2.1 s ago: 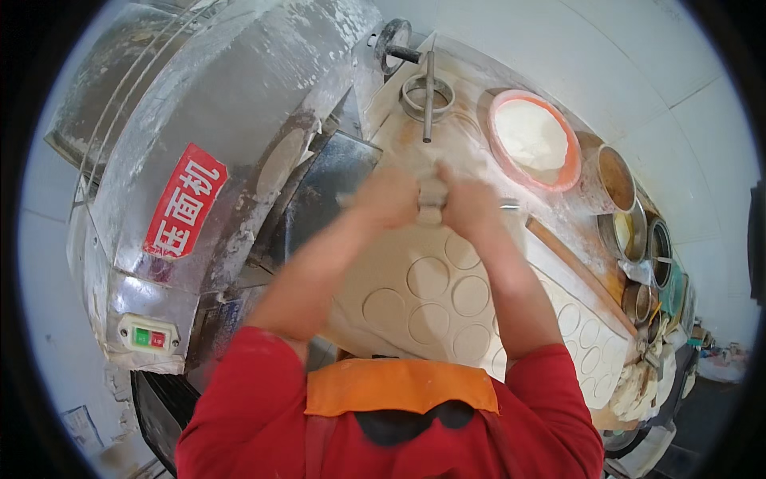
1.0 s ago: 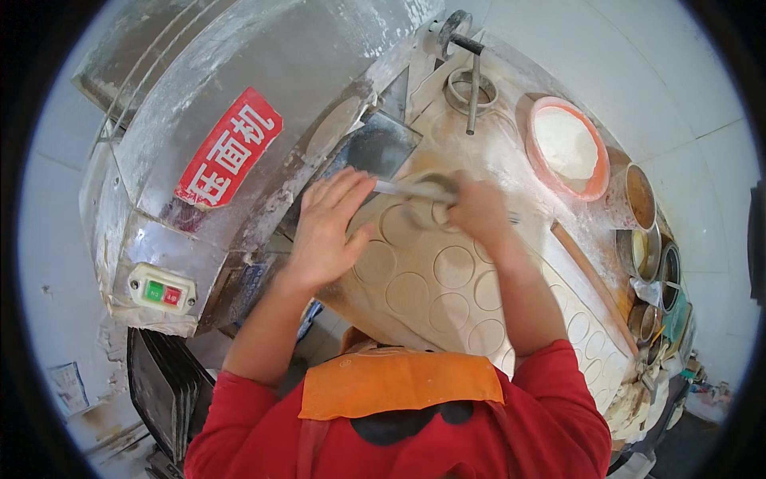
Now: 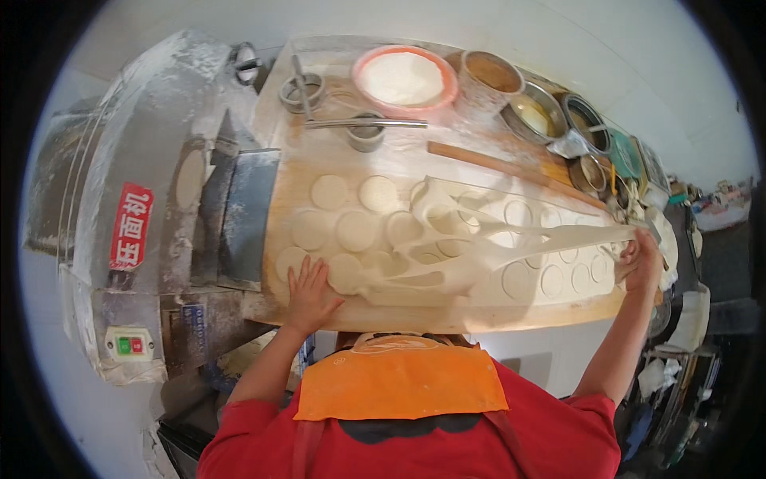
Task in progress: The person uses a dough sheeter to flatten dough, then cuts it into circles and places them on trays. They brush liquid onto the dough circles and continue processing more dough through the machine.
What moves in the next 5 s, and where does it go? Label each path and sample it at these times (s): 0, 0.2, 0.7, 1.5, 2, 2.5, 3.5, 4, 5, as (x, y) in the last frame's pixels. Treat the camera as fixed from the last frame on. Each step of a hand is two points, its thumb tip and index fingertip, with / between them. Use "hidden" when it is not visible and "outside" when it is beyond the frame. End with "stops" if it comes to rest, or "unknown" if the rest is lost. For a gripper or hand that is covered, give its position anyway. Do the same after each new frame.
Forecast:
dough sheet with round cutouts: (497, 243) (513, 254) (524, 247) (520, 247) (578, 255) (605, 255) (627, 262) (640, 270) (640, 270)
dough circle: hidden hidden hidden hidden hidden hidden hidden (624, 276) (651, 402)
left hand: (341, 299)/(328, 267) (368, 300)/(354, 270) (395, 285)/(382, 269) (390, 300)/(383, 266) (453, 289)/(452, 260) (500, 264)/(497, 239) (573, 274)/(581, 259) (611, 277)/(611, 265) (652, 395)/(644, 393)
right hand: (641, 229)/(637, 227) (617, 237)/(618, 225) (461, 293)/(454, 266) (552, 273)/(550, 270) (600, 258)/(606, 241) (648, 257)/(644, 254) (603, 259)/(602, 258) (624, 278)/(628, 279) (615, 467)/(617, 468)

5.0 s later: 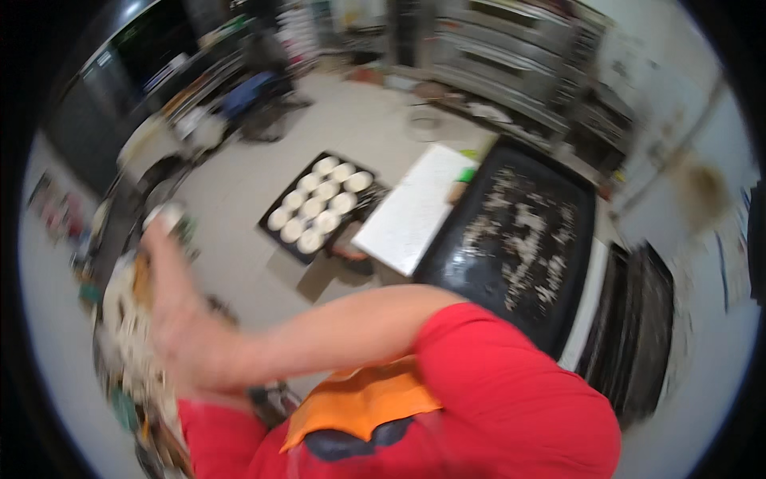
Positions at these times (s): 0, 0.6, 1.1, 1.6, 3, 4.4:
dough circle: (164, 218) (237, 162) (242, 193) (316, 175) (509, 155) (509, 155)
dough circle: hidden hidden hidden hidden (217, 445) (533, 187)
left hand: (168, 208)/(178, 212) (234, 152)/(228, 161) (237, 187)/(233, 194) (308, 169)/(307, 164) (218, 445)/(216, 457) (192, 371)/(188, 371)
right hand: (177, 396)/(173, 390) (306, 347)/(288, 332) (222, 390)/(204, 374) (343, 250)/(345, 222) (396, 183)/(396, 170) (534, 190)/(544, 186)

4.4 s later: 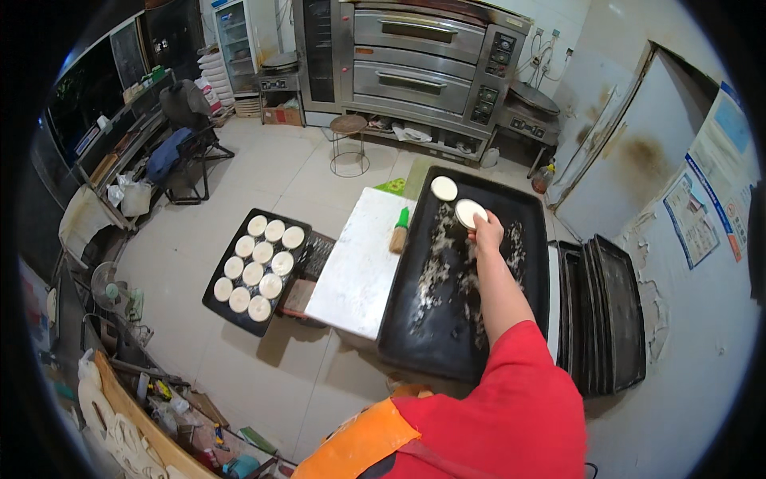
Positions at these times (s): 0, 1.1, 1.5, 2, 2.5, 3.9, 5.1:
dough circle: (470, 213) (468, 195) stops
dough circle: outside outside outside outside (273, 424) (518, 212) (518, 212)
left hand: (185, 467)/(180, 466) (275, 391)/(273, 388) outside outside outside (269, 335)/(272, 337) outside
right hand: (473, 218)/(482, 211) (462, 220)/(459, 210) (451, 225)/(455, 222) (249, 440)/(230, 423) (282, 415)/(282, 411) (447, 220)/(456, 212) (272, 342)/(271, 341)

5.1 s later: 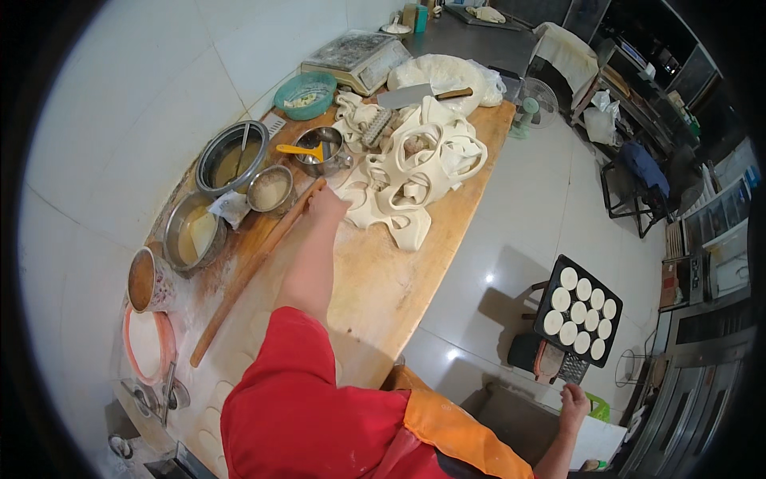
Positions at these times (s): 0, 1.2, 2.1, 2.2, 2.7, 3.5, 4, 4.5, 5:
dough circle: hidden (370, 255) outside outside outside stops
dough circle: hidden hidden hidden hidden hidden hidden (369, 394) (540, 470) outside
left hand: (341, 200)/(324, 187) (368, 251)/(363, 241) (348, 237)/(341, 222) (392, 239)/(388, 225) outside/(590, 474) (319, 323)/(304, 307) (366, 395)/(365, 382) (263, 312)/(263, 293) (529, 419)/(536, 408)
right hand: (566, 390)/(565, 386) (448, 363)/(447, 356) outside outside outside/(586, 478) outside (403, 419)/(414, 400) (545, 472)/(551, 461) outside

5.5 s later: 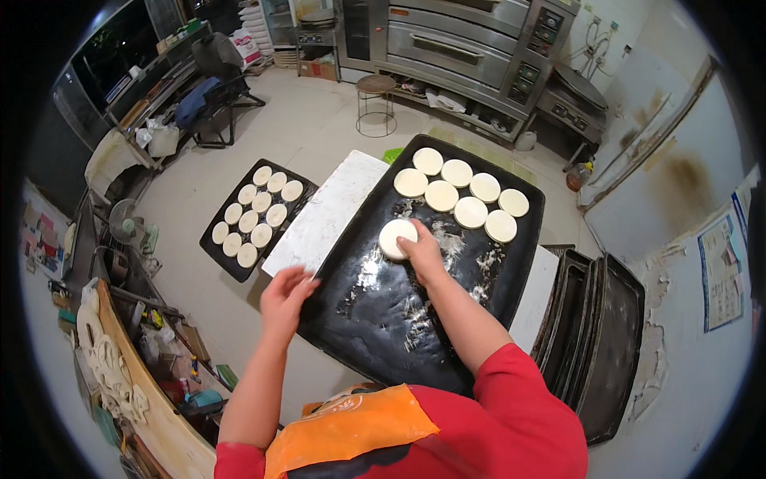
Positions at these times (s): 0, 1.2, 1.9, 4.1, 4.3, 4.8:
dough circle: (399, 238) hidden (391, 206) stops
dough circle: hidden (235, 461) (421, 246) (420, 222) stops
dough circle: hidden hidden (194, 425) (453, 238) stops
dough circle: hidden hidden hidden (407, 290) (493, 258) (488, 253)
dough circle: hidden hidden hidden hidden (192, 419) (364, 273)
left hand: (306, 282)/(304, 269) (226, 466)/(221, 461) (192, 423)/(192, 417) outside (188, 421)/(188, 413) (273, 329)/(269, 309)
right hand: (398, 237)/(408, 219) (239, 458)/(242, 451) (427, 249)/(433, 238) (412, 298)/(412, 287) (491, 265)/(502, 258) (370, 273)/(374, 254)

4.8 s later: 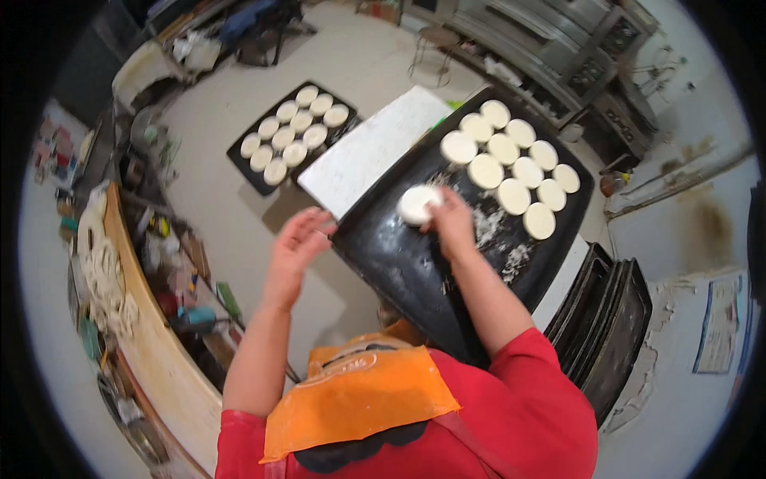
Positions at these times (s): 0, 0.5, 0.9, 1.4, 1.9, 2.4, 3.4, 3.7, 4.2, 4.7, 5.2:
dough circle: (420, 205) (442, 163) (442, 165) (441, 168) stops
dough circle: hidden hidden (258, 478) (234, 396) (466, 219) (467, 198) stops
dough circle: hidden hidden hidden hidden hidden (432, 251) hidden hidden hidden (494, 226) (494, 226)
dough circle: hidden hidden (291, 467) hidden hidden hidden (284, 467) (283, 468) (242, 357) (527, 248) (519, 250)
dough circle: hidden hidden hidden hidden hidden hidden hidden hidden hidden (180, 372) (409, 216)
left hand: (312, 240)/(311, 217) (253, 471)/outside (265, 475)/outside (230, 439)/(223, 436) (205, 426)/(204, 424) (380, 277)/(381, 244) (294, 475)/outside (286, 469)/(286, 475) (218, 451)/(208, 451) (175, 379)/(178, 374) (308, 249)/(296, 223)
right hand: (424, 208)/(431, 190) (439, 175)/(457, 172) (255, 310)/(253, 304) (234, 394)/(235, 387) (465, 223)/(469, 212) (440, 247)/(440, 225) (243, 373)/(234, 369) (257, 432)/(249, 428) (251, 357)/(251, 346) (517, 249)/(525, 243) (414, 228)/(428, 207)

